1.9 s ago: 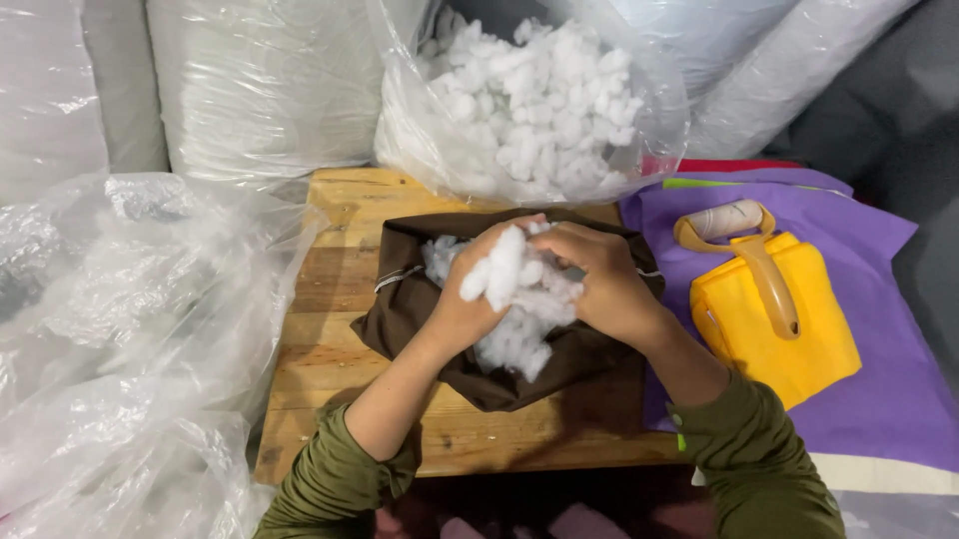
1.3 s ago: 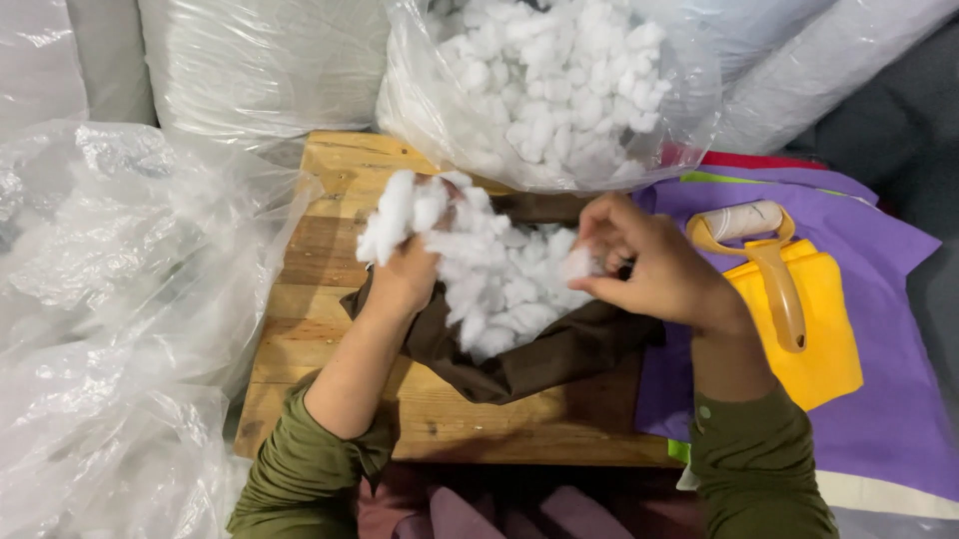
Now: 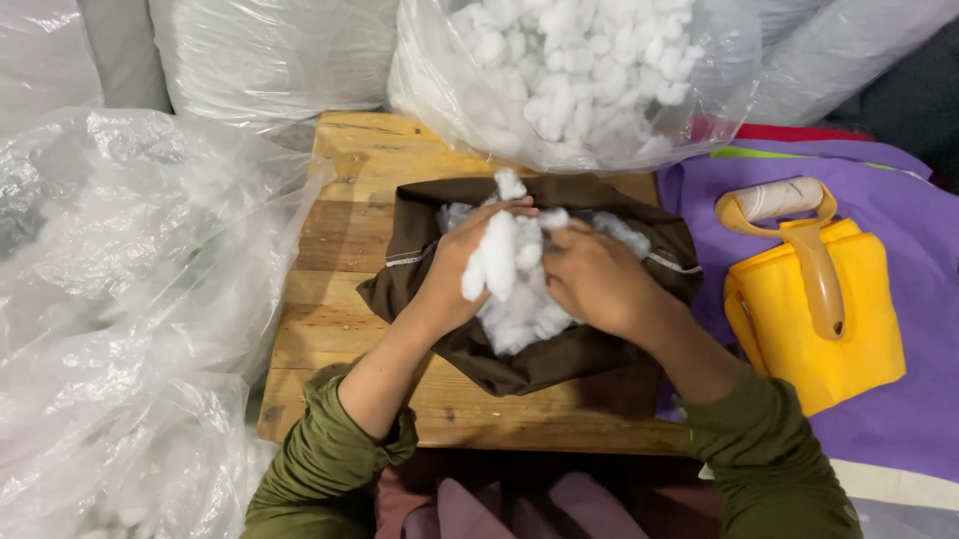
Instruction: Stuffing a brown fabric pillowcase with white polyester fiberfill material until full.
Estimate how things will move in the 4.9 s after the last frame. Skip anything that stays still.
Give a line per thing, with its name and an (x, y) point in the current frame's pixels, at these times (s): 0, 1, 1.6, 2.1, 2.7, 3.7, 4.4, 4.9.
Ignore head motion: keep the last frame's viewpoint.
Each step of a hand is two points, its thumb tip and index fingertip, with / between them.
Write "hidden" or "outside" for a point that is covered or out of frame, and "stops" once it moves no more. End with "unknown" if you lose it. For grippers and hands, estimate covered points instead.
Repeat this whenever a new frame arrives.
clump of white fiberfill: (506, 258) (516, 249) (490, 233) (489, 229) (508, 241) (542, 229) (519, 252) (524, 271)
left hand: (523, 250)/(534, 213) (519, 263)/(544, 275) (509, 241)/(535, 250) (502, 227)/(527, 234) (520, 239)/(541, 229) (521, 289)/(526, 179) (493, 271)/(493, 234) (508, 309)/(502, 282)
right hand: (547, 279)/(547, 271) (629, 243)/(651, 215) (612, 223)/(594, 199) (655, 267)/(636, 259) (531, 278)/(510, 247) (561, 229)/(555, 233) (522, 253)/(516, 248) (545, 320)/(541, 304)

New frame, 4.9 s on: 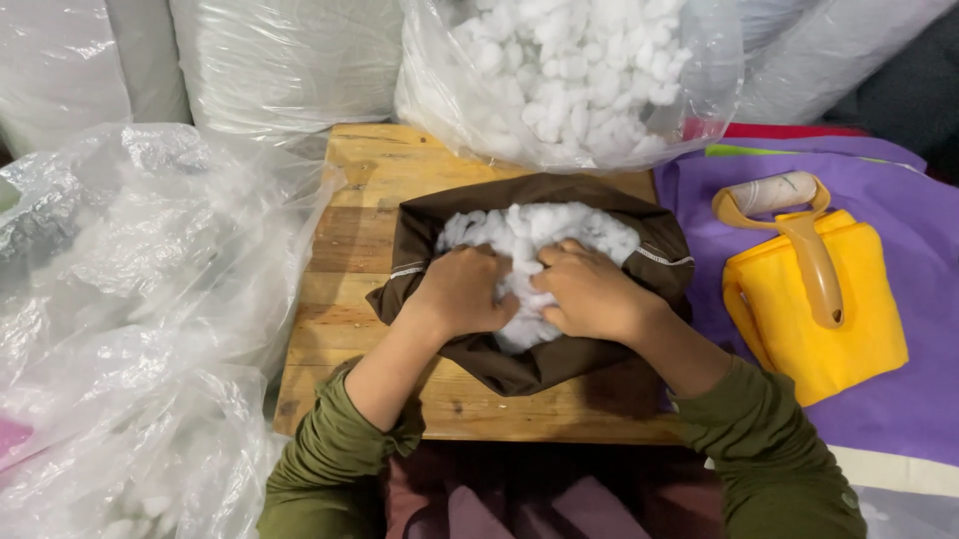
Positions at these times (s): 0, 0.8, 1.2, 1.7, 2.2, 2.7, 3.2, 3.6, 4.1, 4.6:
brown fabric pillowcase: (530, 281) (530, 281) (512, 266) (544, 267) (538, 261) (536, 268) (536, 268) (537, 267) (545, 249) (570, 236)
clump of white fiberfill: (524, 266) (533, 251) (497, 252) (523, 250) (534, 248) (525, 258) (543, 255) (540, 249) (542, 237) (562, 240)
left hand: (509, 302)/(504, 278) (556, 319)/(525, 240) (502, 283)/(502, 223) (506, 298)/(510, 259) (485, 244)/(486, 185) (528, 278)/(531, 239) (520, 291)/(537, 270) (410, 194)/(357, 255) (432, 202)/(429, 221) (405, 189)/(396, 133)
right hand: (546, 312)/(542, 298) (539, 283)/(547, 275) (533, 273)/(522, 235) (548, 281)/(549, 262) (599, 248)/(589, 231) (533, 284)/(528, 266) (561, 290)/(564, 284) (700, 207)/(731, 256) (704, 199)/(699, 185) (714, 198)/(719, 178)

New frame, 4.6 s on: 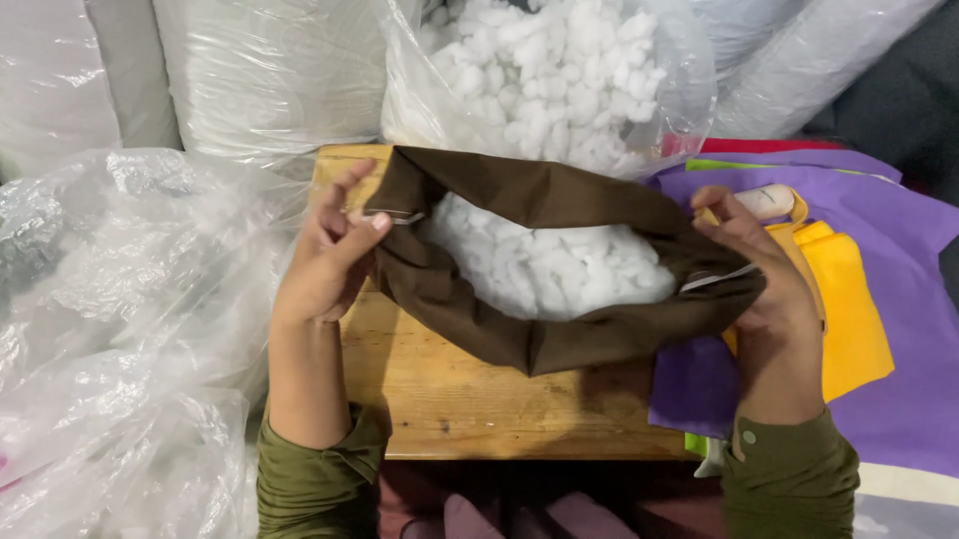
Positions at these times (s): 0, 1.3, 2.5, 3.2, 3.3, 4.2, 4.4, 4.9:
brown fabric pillowcase: (554, 262) (523, 305) (528, 277) stops
clump of white fiberfill: (547, 265) (544, 288) (550, 268) (550, 268) (550, 268) (550, 268) hidden hidden
clump of white fiberfill: hidden hidden hidden (519, 66) (523, 64) (481, 171) (548, 201) (531, 189)
left hand: (388, 220)/(379, 164) (392, 248)/(428, 234) (436, 85)/(442, 53) (496, 81)/(511, 73) (488, 65)/(497, 70) (479, 162)/(505, 164) (509, 234)/(529, 188) (519, 190)/(538, 140)
right hand: (694, 223)/(698, 203) (656, 226)/(627, 214) (467, 119)/(443, 40) (539, 71)/(517, 65) (542, 62)/(526, 57) (689, 215)/(696, 181) (573, 207)/(580, 188) (588, 218)/(591, 159)

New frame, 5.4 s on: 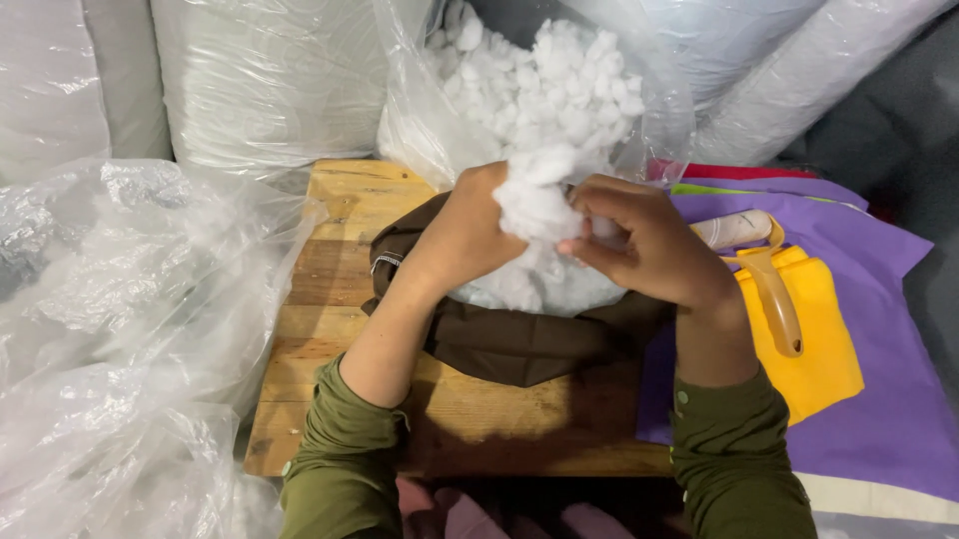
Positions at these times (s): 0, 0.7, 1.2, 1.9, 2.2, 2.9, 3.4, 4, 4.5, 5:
clump of white fiberfill: (539, 202) (532, 232) (511, 219) (491, 163) (493, 170) (513, 192) (527, 206) (451, 165) (493, 189) (549, 248)
left hand: (540, 224)/(542, 204) (506, 257)/(512, 252) (486, 232)/(501, 216) (489, 174)/(498, 131) (477, 160)/(486, 128) (514, 169)/(504, 118) (507, 208)/(497, 132) (496, 124)/(414, 121) (486, 211)/(477, 207) (519, 243)/(528, 226)
right hand: (570, 239)/(582, 224) (555, 271)/(559, 253) (536, 299)/(523, 293) (570, 272)/(573, 206) (582, 237)/(573, 243) (531, 270)/(547, 259) (541, 259)/(560, 240) (508, 253)/(500, 207) (510, 282)/(510, 272) (548, 261)/(545, 199)

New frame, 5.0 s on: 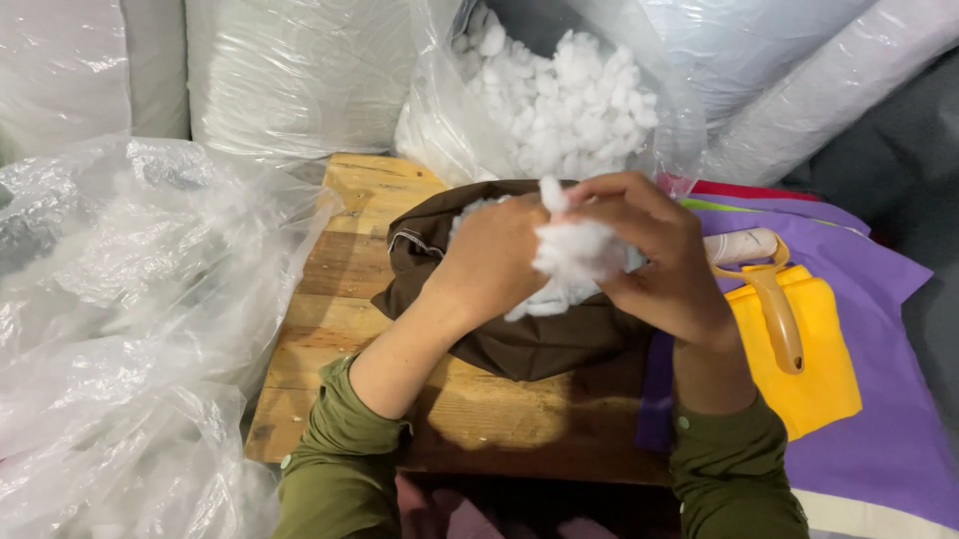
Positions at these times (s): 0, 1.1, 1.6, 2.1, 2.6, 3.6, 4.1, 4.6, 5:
clump of white fiberfill: (569, 249) (543, 223) (545, 216) (497, 186) (496, 187) (488, 207) (526, 238) (527, 223) (498, 225)
left hand: (538, 243)/(548, 227) (489, 228)/(538, 197) (512, 213)/(527, 139) (491, 198)/(509, 139) (489, 205)/(511, 149) (506, 204)/(476, 194) (502, 243)/(514, 220) (530, 230)/(548, 225) (483, 224)/(499, 215)
right hand: (570, 260)/(572, 198) (592, 242)/(580, 242) (580, 217)/(594, 221) (518, 239)/(508, 217) (504, 254)/(504, 244) (590, 277)/(592, 263) (565, 293)/(559, 289) (553, 228)/(551, 224) (517, 239)/(508, 213)

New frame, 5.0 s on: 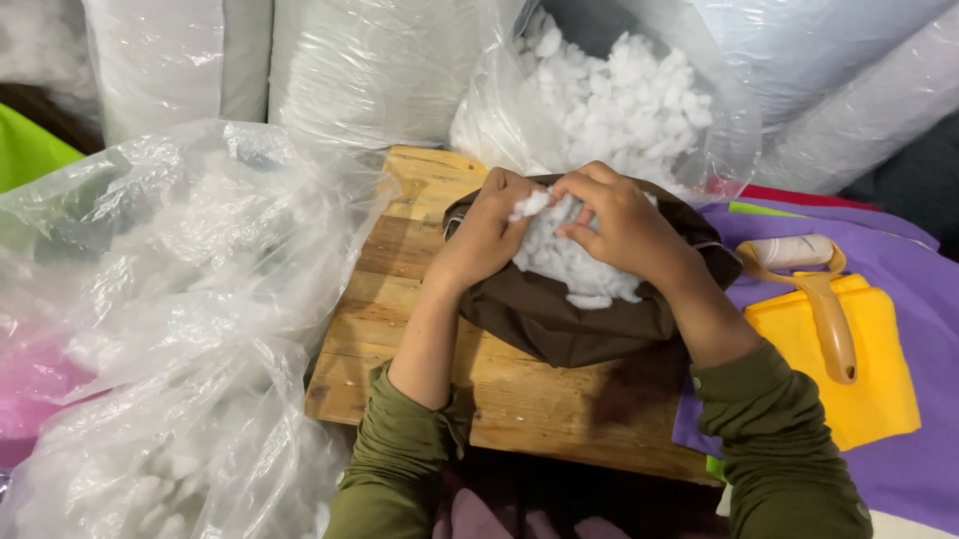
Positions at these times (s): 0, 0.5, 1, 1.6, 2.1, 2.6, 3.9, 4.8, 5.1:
brown fabric pillowcase: (587, 273) (587, 273) (587, 273) (587, 273) (587, 273) (587, 273) (598, 287) (611, 251) (637, 256)
clump of white fiberfill: (545, 213) (536, 222) (587, 238) (586, 252) (595, 261) (589, 265) (596, 257) (604, 255) (625, 251)
left hand: (532, 210)/(547, 203) (531, 238)/(521, 233) (550, 247)/(550, 226) (578, 293)/(571, 261) (577, 292)/(597, 287) (570, 258)/(572, 239) (506, 186)/(519, 200) (471, 206)/(476, 182) (477, 202)/(471, 191)
right hand: (563, 228)/(555, 203) (549, 214)/(550, 215) (622, 221)/(619, 211) (597, 285)/(593, 266) (623, 284)/(620, 282) (599, 276)/(590, 245) (746, 226)/(744, 228) (769, 236)/(756, 245) (882, 244)/(793, 213)

